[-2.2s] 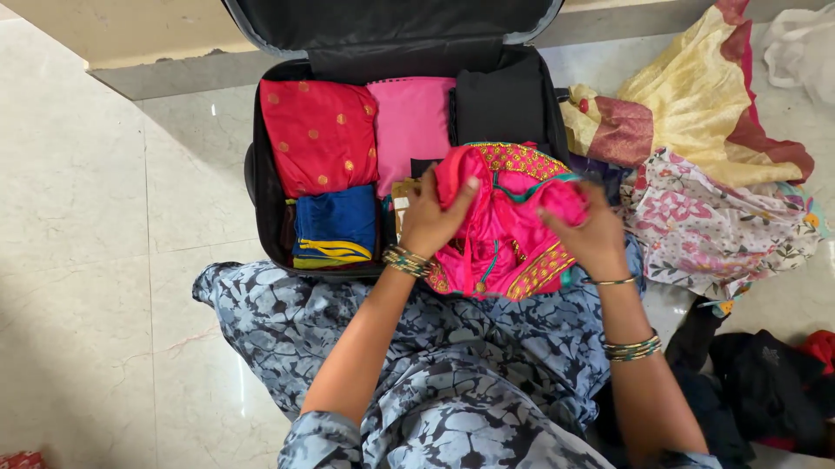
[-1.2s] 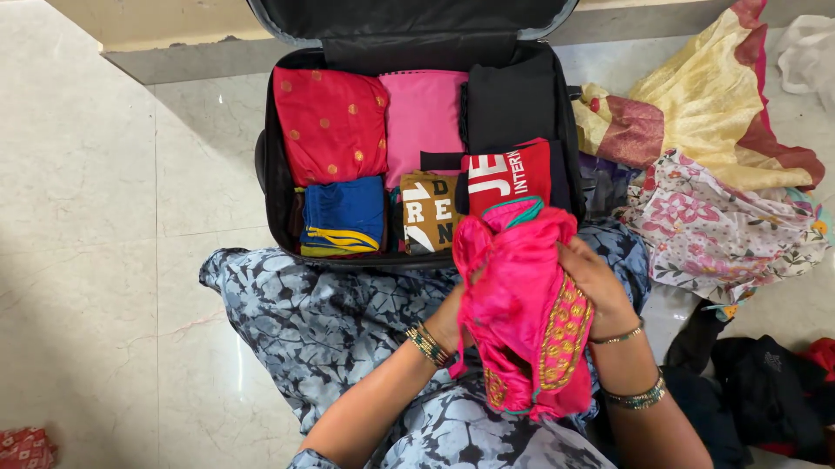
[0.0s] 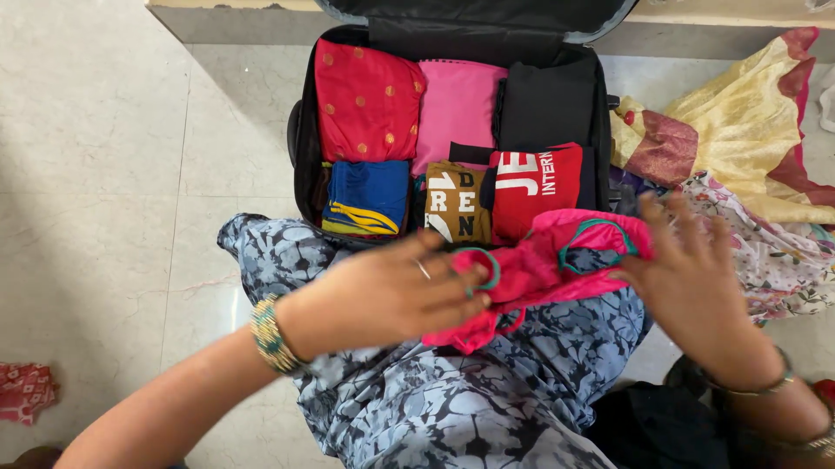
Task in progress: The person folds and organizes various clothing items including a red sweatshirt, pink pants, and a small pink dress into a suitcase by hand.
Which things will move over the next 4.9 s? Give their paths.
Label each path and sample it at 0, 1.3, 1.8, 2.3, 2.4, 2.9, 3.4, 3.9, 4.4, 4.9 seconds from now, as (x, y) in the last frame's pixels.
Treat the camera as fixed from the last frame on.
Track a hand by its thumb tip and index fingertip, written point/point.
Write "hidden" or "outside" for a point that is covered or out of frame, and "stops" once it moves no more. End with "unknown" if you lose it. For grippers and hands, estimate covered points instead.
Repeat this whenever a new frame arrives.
bright pink blouse with gold embroidery: (535, 274) (590, 306) (499, 248) (500, 255) (501, 259) (497, 254) (498, 251) (498, 251) (497, 254) (500, 262)
left hand: (434, 315)/(473, 301) (423, 388)/(421, 361) (469, 244)/(459, 228) (419, 252)/(454, 231) (353, 236)/(390, 210) (345, 242)/(342, 230) (480, 323)/(501, 296) (479, 337)/(497, 320) (482, 342)/(494, 331) (485, 353)/(496, 344)
right hand: (622, 280)/(635, 267) (785, 316)/(781, 261) (568, 247)/(563, 231) (505, 320)/(514, 300) (519, 341)/(529, 323) (616, 465)/(587, 437) (496, 268)/(496, 255) (488, 280)/(492, 271) (497, 291)/(496, 284) (510, 281)/(508, 275)

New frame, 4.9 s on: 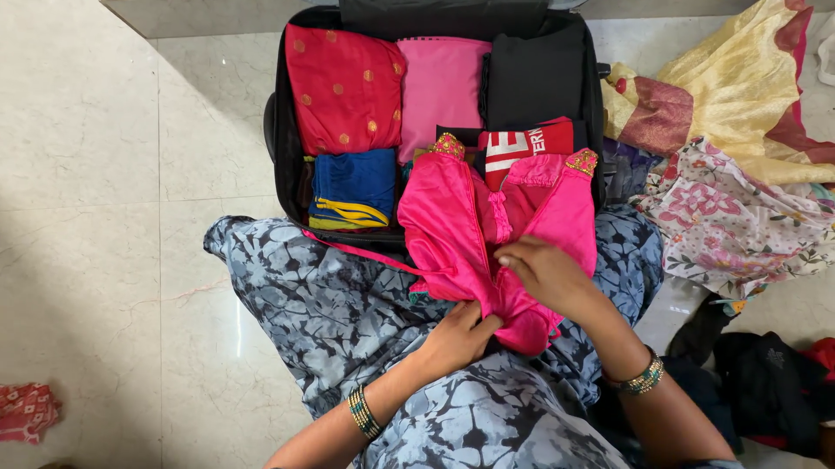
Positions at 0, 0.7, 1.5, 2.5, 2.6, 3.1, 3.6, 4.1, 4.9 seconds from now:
bright pink blouse with gold embroidery: (496, 241) (499, 248) (505, 234) (496, 257) (499, 256) (507, 253) (513, 250) outside (447, 160)
left hand: (486, 334)/(496, 325) (481, 348)/(495, 333) (440, 302)/(414, 278) (413, 278)/(401, 254) (420, 255)/(415, 238) (489, 186)/(482, 206) (449, 167)/(439, 141) outside (396, 281)/(401, 258)
right hand: (507, 261)/(504, 255) (532, 240)/(529, 236) (585, 274)/(595, 245) (573, 319)/(573, 303) (584, 281)/(590, 275) (568, 247)/(561, 230) (661, 227)/(630, 193) outside (537, 240)/(548, 226)

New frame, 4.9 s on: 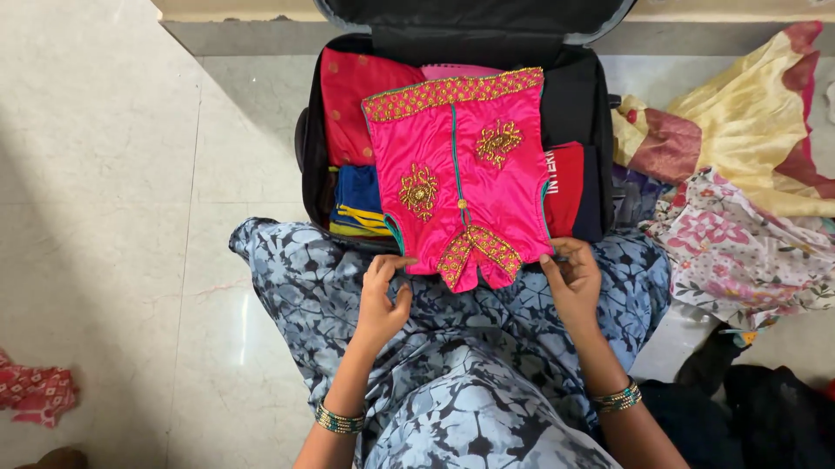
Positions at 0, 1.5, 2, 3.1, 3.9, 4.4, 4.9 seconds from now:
bright pink blouse with gold embroidery: (459, 176) (404, 176) (435, 192) (422, 258) (418, 239) (416, 239) (410, 237)
left hand: (404, 288)/(411, 266) (401, 258)/(409, 254) (434, 243)/(396, 173) (409, 312)/(430, 286) (408, 288)/(419, 284) (400, 292)/(410, 295) (400, 291)/(411, 294)
right hand: (543, 257)/(554, 244) (414, 300)/(404, 236) (494, 219)/(463, 206) (477, 371)/(456, 349) (475, 208)/(454, 177) (470, 163)/(468, 155) (476, 197)/(468, 184)

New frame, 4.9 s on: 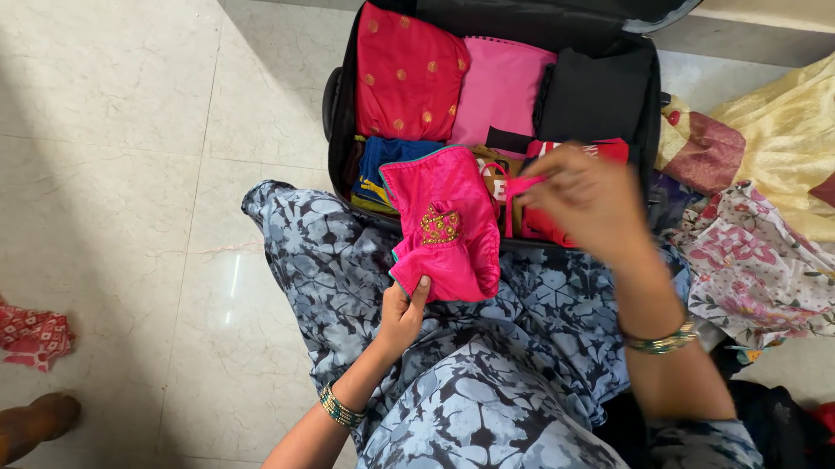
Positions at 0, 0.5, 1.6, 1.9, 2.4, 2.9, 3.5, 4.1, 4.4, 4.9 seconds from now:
bright pink blouse with gold embroidery: (444, 224) (449, 258) (443, 229) (442, 223) (452, 233) (448, 228) (463, 247) (458, 224) (469, 235) (468, 246)
left hand: (425, 278)/(434, 282) (441, 339)/(454, 296) (458, 296)/(445, 285) (457, 280)/(450, 270) (436, 270)/(402, 224) (475, 336)/(504, 301) (452, 308)/(475, 272) (426, 218)/(440, 211) (457, 251)/(458, 236) (447, 281)/(456, 262)
right hand: (529, 194)/(522, 179) (504, 185)/(506, 173) (475, 320)/(484, 253) (470, 288)/(484, 262) (495, 280)/(510, 266) (496, 278)/(500, 261) (528, 260)/(507, 250) (507, 244)/(543, 223) (501, 269)/(523, 244) (530, 269)/(526, 255)

